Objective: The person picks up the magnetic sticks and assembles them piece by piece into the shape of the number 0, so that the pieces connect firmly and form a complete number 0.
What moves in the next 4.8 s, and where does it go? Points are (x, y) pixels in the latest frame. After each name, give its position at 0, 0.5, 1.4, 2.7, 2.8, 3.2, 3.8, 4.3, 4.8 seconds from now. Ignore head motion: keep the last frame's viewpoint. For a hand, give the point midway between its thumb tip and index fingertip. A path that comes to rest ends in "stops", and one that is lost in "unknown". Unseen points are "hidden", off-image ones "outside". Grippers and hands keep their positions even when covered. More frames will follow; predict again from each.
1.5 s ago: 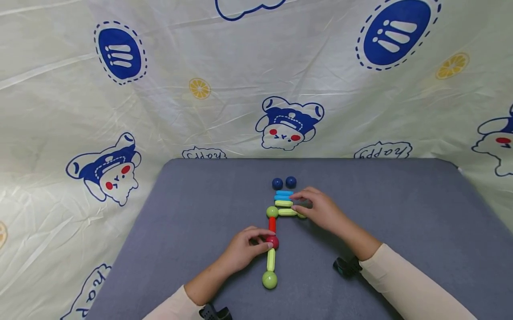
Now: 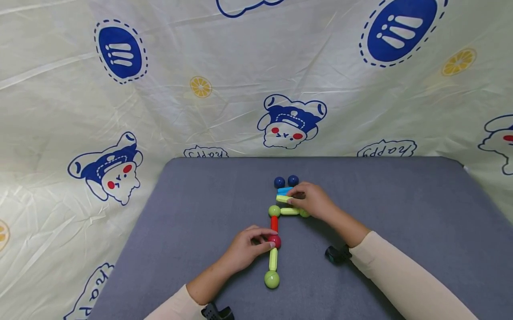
green magnetic ball: (272, 279) (272, 279) (269, 271) stops
light green magnetic stick: (285, 199) (289, 221) (289, 265) stops
right hand: (296, 199) (301, 221) (298, 262) (298, 267) (298, 268) (298, 264) (309, 214) (311, 184) (303, 178)

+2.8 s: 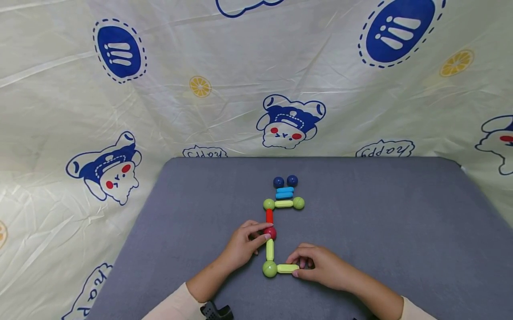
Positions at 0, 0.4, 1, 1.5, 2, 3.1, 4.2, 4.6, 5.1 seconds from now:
dark blue magnetic ball: (293, 180) (293, 180) (293, 180) (293, 180) (292, 181) (311, 196) (307, 263) stops
left hand: (280, 229) (280, 229) (280, 229) (280, 229) (280, 229) (280, 228) (280, 228) (284, 244) (285, 265)
right hand: (297, 267) (297, 264) (308, 214) (310, 184) (302, 178) (320, 194) (312, 259) stops

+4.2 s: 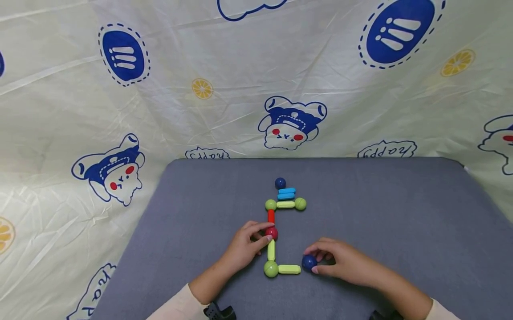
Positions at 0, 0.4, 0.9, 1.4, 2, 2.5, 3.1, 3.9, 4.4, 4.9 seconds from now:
left hand: (282, 229) (286, 244) (287, 266) stops
right hand: (314, 260) (314, 262) (313, 263) (314, 264) (315, 267) (314, 263) (314, 215) (300, 189) (296, 190) (297, 192)

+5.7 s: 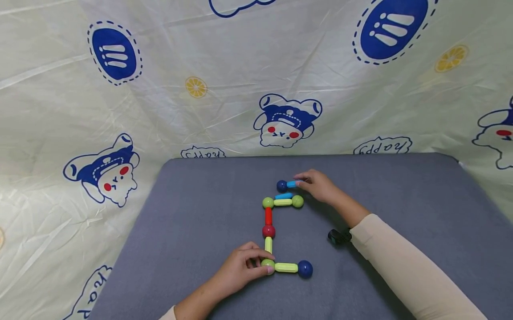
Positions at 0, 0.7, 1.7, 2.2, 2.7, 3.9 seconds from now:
light blue magnetic stick: (293, 184) (302, 186) (307, 224) (305, 245) stops
right hand: (303, 180) (309, 186) (313, 219) (312, 240) stops

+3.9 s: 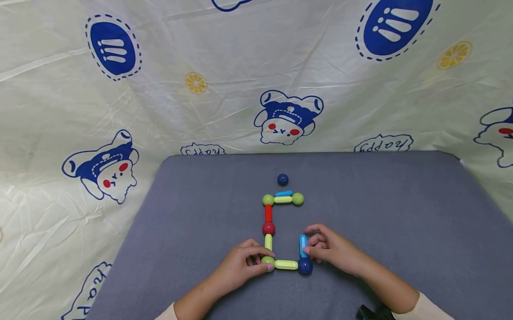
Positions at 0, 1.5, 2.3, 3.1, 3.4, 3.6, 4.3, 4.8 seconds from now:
dark blue magnetic ball: (283, 180) (283, 180) (283, 179) (294, 198) (297, 212) (300, 219) (304, 228) (303, 229)
left hand: (283, 260) (283, 179) (294, 178) (303, 197) (308, 211) (311, 218) (313, 225) (313, 226)
right hand: (312, 238) (309, 257) stops

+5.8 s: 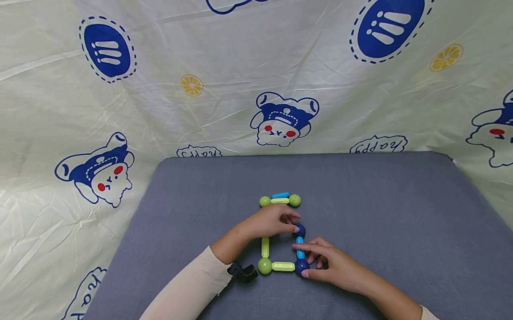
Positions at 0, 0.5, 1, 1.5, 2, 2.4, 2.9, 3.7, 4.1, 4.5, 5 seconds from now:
light blue magnetic stick: (281, 195) (281, 195) (281, 195) (281, 195) (281, 195) (279, 195) (278, 196) (279, 190) (287, 177) (293, 190) (296, 210)
left hand: (308, 223) (288, 218) (275, 223) stops
right hand: (305, 256) (304, 257) (305, 256) (307, 230) (298, 194) (291, 191) (288, 193) (289, 189) (294, 177) (301, 189) (303, 207)

